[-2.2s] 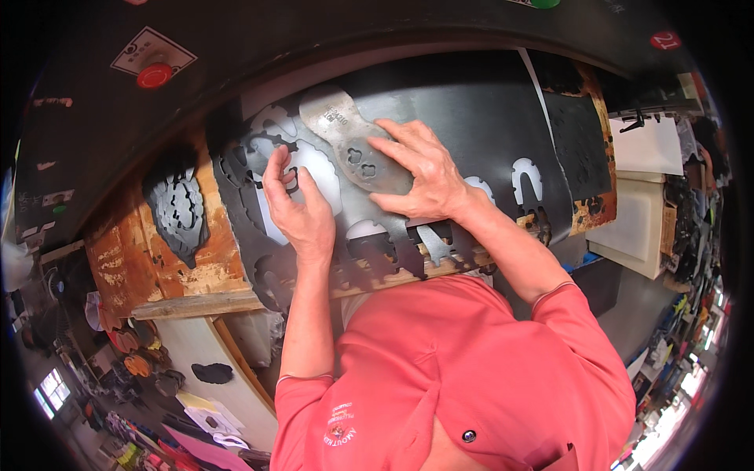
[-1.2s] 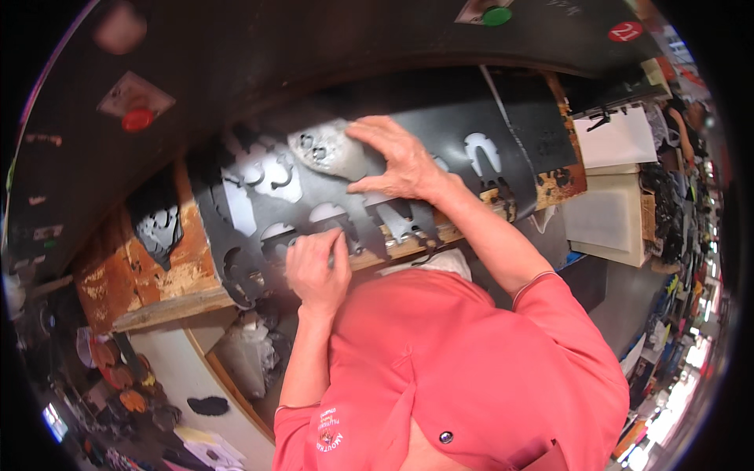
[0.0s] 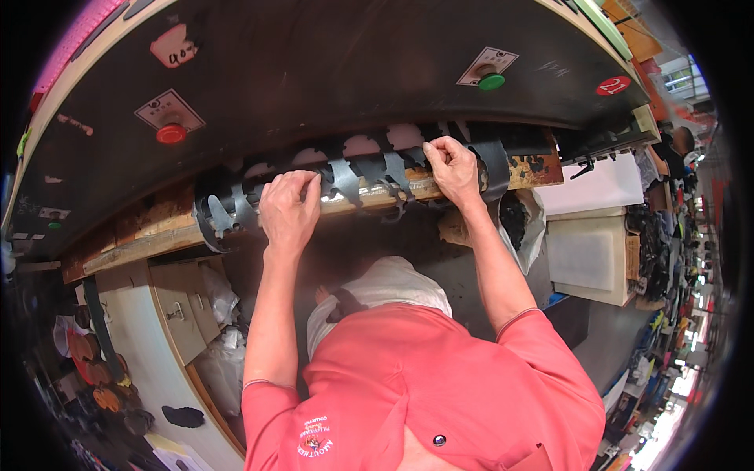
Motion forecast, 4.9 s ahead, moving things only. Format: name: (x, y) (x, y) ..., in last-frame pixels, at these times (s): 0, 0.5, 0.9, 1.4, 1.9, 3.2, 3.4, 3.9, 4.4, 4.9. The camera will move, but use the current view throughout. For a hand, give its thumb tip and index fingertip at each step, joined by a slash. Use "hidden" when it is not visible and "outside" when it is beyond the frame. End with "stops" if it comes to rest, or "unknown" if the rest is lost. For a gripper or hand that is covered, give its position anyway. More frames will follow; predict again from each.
sole-shaped metal cutting die: hidden (324, 116) (311, 93) (333, 78) (342, 73) (348, 71) (358, 80) (361, 84) (377, 98) hidden
black rubber sheet with cutouts: (353, 174) (349, 158) (343, 153) (343, 153) (343, 153) (343, 153) (343, 153) (343, 153) (352, 153) (357, 175)
black rubber sole cutout: hidden hidden hidden hidden (318, 97) (164, 120) (164, 120) hidden hidden hidden
left hand: (316, 179)/(313, 180) (319, 190)/(317, 187) (305, 146)/(302, 129) (358, 120)/(341, 108) (308, 114)/(310, 114) (224, 132)/(216, 122) (260, 141)/(251, 124) (245, 145)/(242, 132) (319, 191)/(313, 189) (317, 181)/(309, 185)
right hand: (425, 146)/(431, 152) (429, 142)/(434, 143) (317, 134)/(316, 92) (348, 97)/(343, 78) (358, 83)/(349, 73) (358, 101)/(356, 73) (370, 118)/(365, 83) (377, 122)/(380, 78) (405, 101)/(415, 79) (438, 130)/(439, 134)

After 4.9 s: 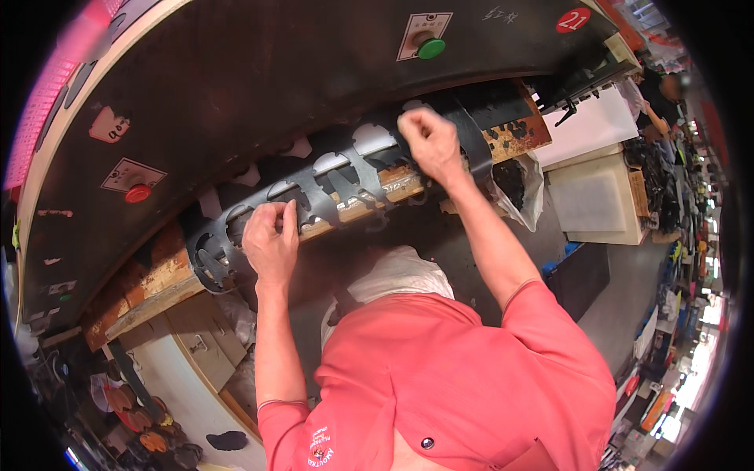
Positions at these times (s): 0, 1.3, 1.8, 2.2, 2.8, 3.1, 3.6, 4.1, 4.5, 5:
sole-shaped metal cutting die: hidden (302, 97) (328, 77) (335, 70) (385, 51) (500, 52) (451, 75) (443, 87) (438, 74) (438, 72)
black rubber sole cutout: hidden hidden hidden (343, 76) (217, 138) (219, 138) (221, 137) (222, 137) (169, 155) (142, 199)
left hand: (292, 206)/(285, 213) (263, 121)/(259, 109) (286, 114)/(272, 98) (342, 107)/(340, 106) (210, 181)/(221, 189) (217, 178)/(227, 186) (216, 176)/(224, 187) (217, 176)/(227, 184) (168, 184)/(170, 182) (128, 220)/(115, 229)
right hand: (401, 121)/(404, 125) (319, 132)/(311, 88) (348, 93)/(336, 72) (348, 78)/(335, 67) (413, 42)/(373, 45) (540, 67)/(494, 35) (444, 80)/(458, 66) (457, 85)/(462, 80) (441, 99)/(450, 72) (439, 104)/(449, 73)

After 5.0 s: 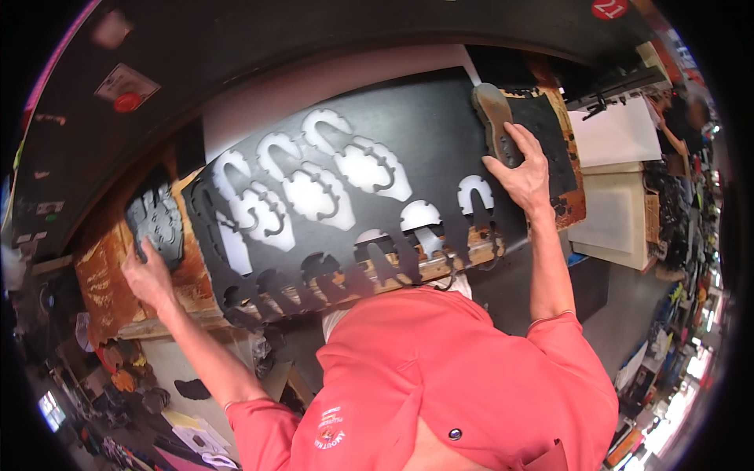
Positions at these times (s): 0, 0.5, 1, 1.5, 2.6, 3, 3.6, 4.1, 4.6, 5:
sole-shaped metal cutting die: (497, 125) (392, 122) (405, 129) (429, 144) (429, 144) (429, 144) (392, 124) (424, 111) (429, 108) (433, 108)
black rubber sole cutout: hidden hidden hidden hidden hidden hidden hidden hidden (418, 132) (259, 157)
left hand: (144, 239)/(130, 245) (311, 171)/(307, 154) (309, 234)/(313, 225) (345, 253)/(343, 260) (339, 240)/(332, 251) (347, 248)/(340, 258) (372, 196)/(369, 198) (423, 151)/(407, 141) (402, 154)/(403, 160) (253, 198)/(261, 205)
right hand: (489, 160)/(508, 126) (404, 166)/(402, 119) (426, 174)/(434, 120) (476, 135)/(475, 133) (445, 210)/(445, 207) (460, 201)/(457, 201) (414, 166)/(401, 115) (436, 127)/(424, 94) (440, 121)/(427, 91) (444, 125)/(434, 90)

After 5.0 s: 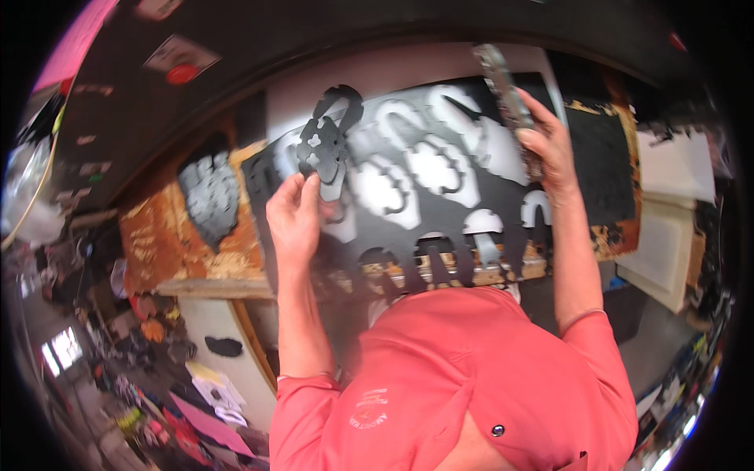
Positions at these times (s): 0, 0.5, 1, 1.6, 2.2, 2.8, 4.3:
sole-shaped metal cutting die: (509, 110) (510, 109) (527, 103) (522, 125) (522, 125) (498, 137) (616, 158)
black rubber sheet with cutouts: (406, 194) (406, 194) (406, 194) (427, 191) (409, 200) (414, 204) (455, 201)
black rubber sole cutout: (326, 139) (216, 181) (211, 175) (232, 187) hidden hidden hidden
left hand: (315, 177)/(323, 184) (217, 204)/(218, 205) (228, 195)/(223, 188) (387, 98)/(373, 82) (346, 108)/(334, 101) (427, 122)/(430, 101) (422, 120)/(427, 102)
right hand: (519, 131)/(512, 91) (520, 138)/(511, 94) (533, 147)/(540, 98) (566, 194)/(572, 201) (532, 194)/(556, 159) (507, 177)/(525, 134) (643, 187)/(608, 142)

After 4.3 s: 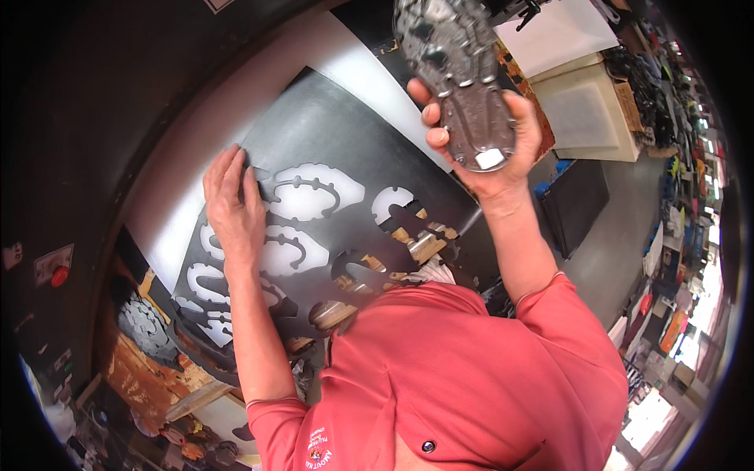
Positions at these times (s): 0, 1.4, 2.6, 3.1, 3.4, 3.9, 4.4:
sole-shaped metal cutting die: (459, 77) (330, 131) (367, 153) stops
black rubber sheet with cutouts: (320, 224) (320, 224) (309, 237) (298, 246) (297, 256) (313, 244) (311, 232)
left hand: (247, 172)/(241, 152) (244, 170)/(237, 152) (311, 294)/(310, 293) (314, 283)/(311, 293) (310, 278)/(307, 287) (310, 276)/(304, 285) (323, 282)/(315, 299)
right hand: (510, 90)/(435, 67) (367, 172)/(361, 126) (402, 175)/(414, 133) (415, 168)/(425, 170) (367, 188)/(376, 184) (392, 217)/(399, 217) (402, 221)/(406, 219)

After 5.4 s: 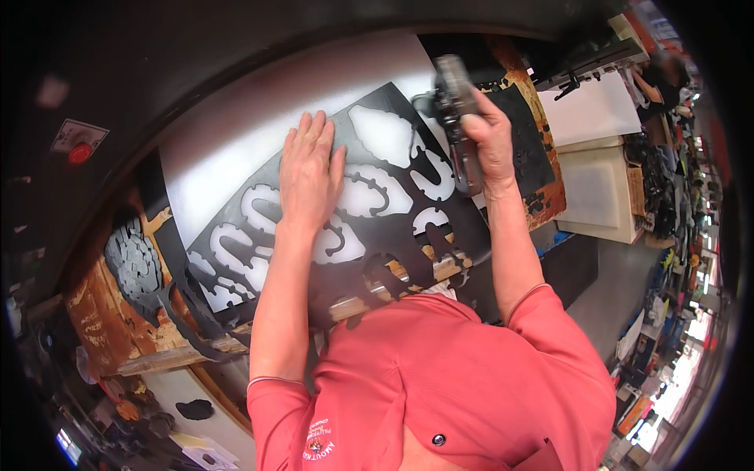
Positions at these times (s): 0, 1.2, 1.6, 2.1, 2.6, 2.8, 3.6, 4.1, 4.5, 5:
sole-shaped metal cutting die: (458, 124) (450, 183) (416, 161) (431, 160) (442, 150) (440, 148) (443, 161) (468, 136) (445, 117) (451, 125)
black rubber sheet with cutouts: (348, 224) (348, 224) (348, 224) (348, 224) (348, 224) (348, 224) (330, 230) (344, 231) (348, 256) (333, 291)
black rubber sole cutout: (434, 108) (338, 232) (291, 245) (129, 262) (141, 254) (136, 253) (136, 275) hidden hidden hidden
left hand: (337, 149)/(328, 122) (273, 221)/(282, 216) (237, 248)/(236, 236) (131, 284)/(130, 280) (156, 268)/(160, 269) (153, 269)/(152, 273) (225, 264)/(212, 255) (221, 282)/(216, 286) (226, 303)/(221, 311) (260, 323)/(253, 332)
right hand: (456, 117)/(447, 87) (436, 198)/(448, 131) (437, 175)/(400, 138) (385, 173)/(384, 158) (402, 161)/(426, 131) (410, 162)/(420, 124) (415, 199)/(438, 161) (465, 182)/(477, 134) (437, 165)/(442, 126) (407, 262)/(407, 237)

